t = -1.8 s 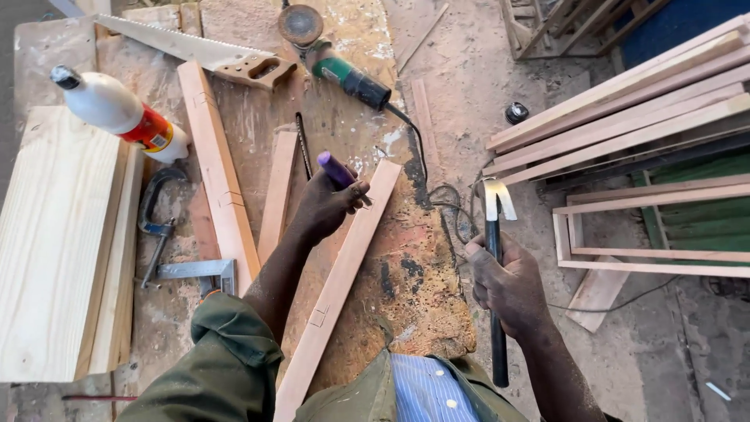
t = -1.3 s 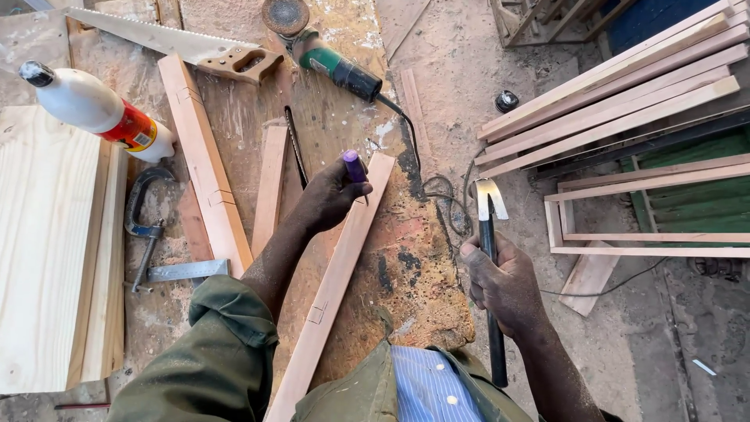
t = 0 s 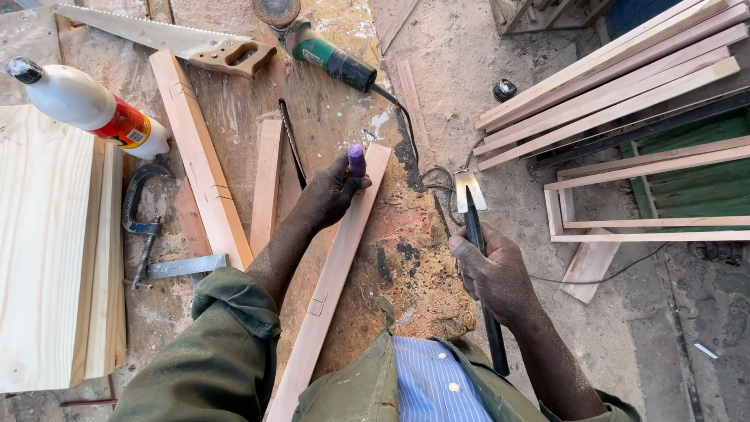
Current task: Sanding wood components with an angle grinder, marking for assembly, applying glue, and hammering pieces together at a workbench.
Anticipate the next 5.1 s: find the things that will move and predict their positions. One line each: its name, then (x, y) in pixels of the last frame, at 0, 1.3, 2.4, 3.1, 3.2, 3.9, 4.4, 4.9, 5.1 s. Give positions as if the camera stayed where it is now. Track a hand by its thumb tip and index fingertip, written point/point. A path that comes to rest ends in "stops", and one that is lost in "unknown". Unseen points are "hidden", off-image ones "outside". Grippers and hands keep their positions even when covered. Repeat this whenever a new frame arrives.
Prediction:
claw hammer with black handle: (478, 252) (444, 205) (448, 250) (442, 242) (441, 241) (421, 208) (450, 249) (451, 250) (440, 252)
purple-handled chisel: (356, 169) (383, 146) (347, 146) (354, 152) (355, 152) (372, 171) (367, 163) (317, 143) (342, 155)
left hand: (367, 180)/(361, 167) (389, 165)/(377, 156) (358, 142)/(356, 137) (384, 150)/(365, 166) (384, 149)/(365, 165) (385, 170)/(376, 181) (388, 145)/(379, 155) (329, 116)/(330, 127) (361, 139)/(356, 147)
right hand: (451, 238)/(450, 243) (431, 182)/(428, 215) (443, 229)/(436, 255) (434, 224)/(430, 251) (434, 223)/(429, 250) (396, 197)/(410, 213) (448, 218)/(441, 255) (450, 219)/(440, 254) (438, 223)/(429, 253)

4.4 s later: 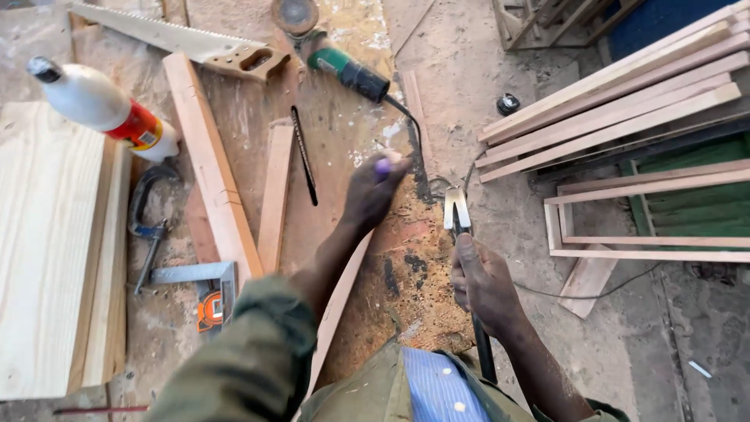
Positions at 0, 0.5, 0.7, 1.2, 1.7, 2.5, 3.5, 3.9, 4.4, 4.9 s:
claw hammer with black handle: (466, 264) (466, 265) (455, 266) (445, 247) (397, 205) (422, 283) (485, 294) (477, 306) (455, 314) (461, 313)
purple-handled chisel: (381, 173) (332, 152) (359, 166) (353, 176) (356, 179) (361, 183) (392, 236) (408, 287) (401, 283) (398, 285)
left hand: (403, 157)/(392, 166) (346, 125)/(346, 137) (379, 150)/(373, 158) (384, 168)/(367, 184) (387, 181)/(383, 182) (382, 181)/(387, 175) (420, 246)/(399, 237) (409, 296)/(394, 301) (403, 288)/(401, 307) (405, 291)/(391, 305)
right hand: (465, 233)/(456, 269) (467, 234)/(455, 268) (454, 237)/(443, 267) (441, 224)/(428, 254) (391, 193)/(396, 209) (414, 271)/(422, 296) (477, 272)/(471, 295) (469, 286)/(465, 312) (449, 290)/(444, 324) (448, 280)/(450, 308)

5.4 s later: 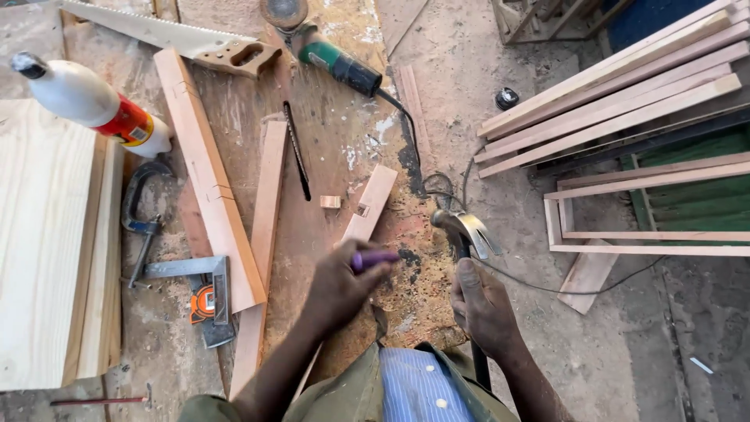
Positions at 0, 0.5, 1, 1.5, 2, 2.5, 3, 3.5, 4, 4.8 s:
claw hammer with black handle: (470, 287) (463, 293) (457, 291) (473, 220) (449, 219) (485, 209) (446, 289) (407, 296) (410, 289) (410, 289)
purple-handled chisel: (370, 259) (353, 181) (352, 179) (366, 185) (368, 161) (398, 215) (326, 198) (371, 217) (422, 238) (422, 221)
notched wooden strip: (336, 275) (336, 275) (336, 275) (336, 275) (336, 275) (336, 275) (336, 275) (336, 275) (335, 268) (337, 256)
left hand: (388, 269)/(382, 264) (388, 171)/(369, 185) (386, 169)/(358, 190) (399, 188)/(378, 199) (392, 155)/(381, 168) (418, 215)/(404, 214) (334, 178)/(337, 193) (393, 258)/(391, 230) (367, 260)/(346, 230) (365, 209)/(354, 212)
right hand: (461, 262)/(458, 295) (455, 276)/(446, 307) (446, 273)/(440, 303) (450, 217)/(438, 232) (431, 198)/(427, 227) (467, 192)/(451, 216) (431, 275)/(431, 295) (388, 242)/(387, 240) (435, 254)/(432, 262) (428, 232)/(426, 248)

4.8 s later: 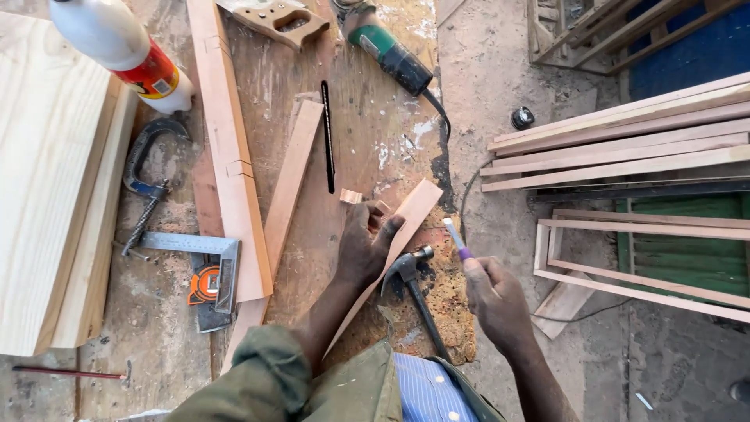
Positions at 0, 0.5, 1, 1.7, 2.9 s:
purple-handled chisel: (462, 250) (451, 267) (457, 286) (424, 250) (450, 269)
notched wooden strip: (366, 270) (359, 276) (357, 289) (359, 282) (355, 304)
left hand: (399, 223)/(384, 222) (386, 268)/(366, 239) (377, 267)/(358, 239) (387, 263)/(352, 252) (372, 256)/(351, 241)
right hand: (467, 263)/(461, 278) (456, 279)/(457, 295) (460, 297)/(454, 300) (425, 256)/(415, 246) (449, 276)/(445, 265)

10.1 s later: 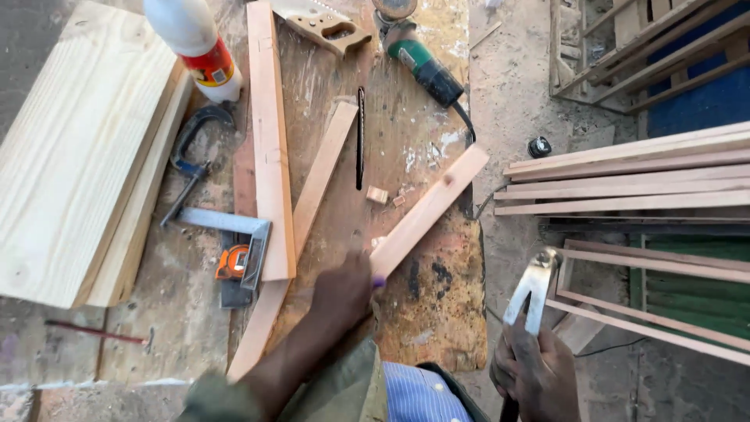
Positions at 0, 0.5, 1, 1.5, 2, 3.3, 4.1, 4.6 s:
claw hammer with black handle: (523, 342) outside outside (583, 337) (489, 311) (455, 324) (434, 303) (434, 303)
purple-handled chisel: (374, 282) (406, 240) (408, 245) (409, 241) (434, 215) hidden (342, 268) hidden
notched wooden strip: (387, 256) (407, 273) (407, 273) (407, 273) (407, 273) (407, 273) (407, 273) (401, 289)
left hand: (380, 280)/(365, 272) (444, 241)/(407, 249) (442, 247)/(408, 255) (440, 246)/(403, 249) (449, 231)/(438, 228) (426, 274)/(414, 277) (336, 285)/(330, 271) (397, 302)/(372, 283)
right hand: (514, 312)/(516, 350) (544, 394)/outside (560, 421)/outside (590, 354)/(543, 358) (496, 282)/(478, 313) (451, 306)/(435, 303) (381, 295)/(384, 323) (356, 308)/(358, 312)

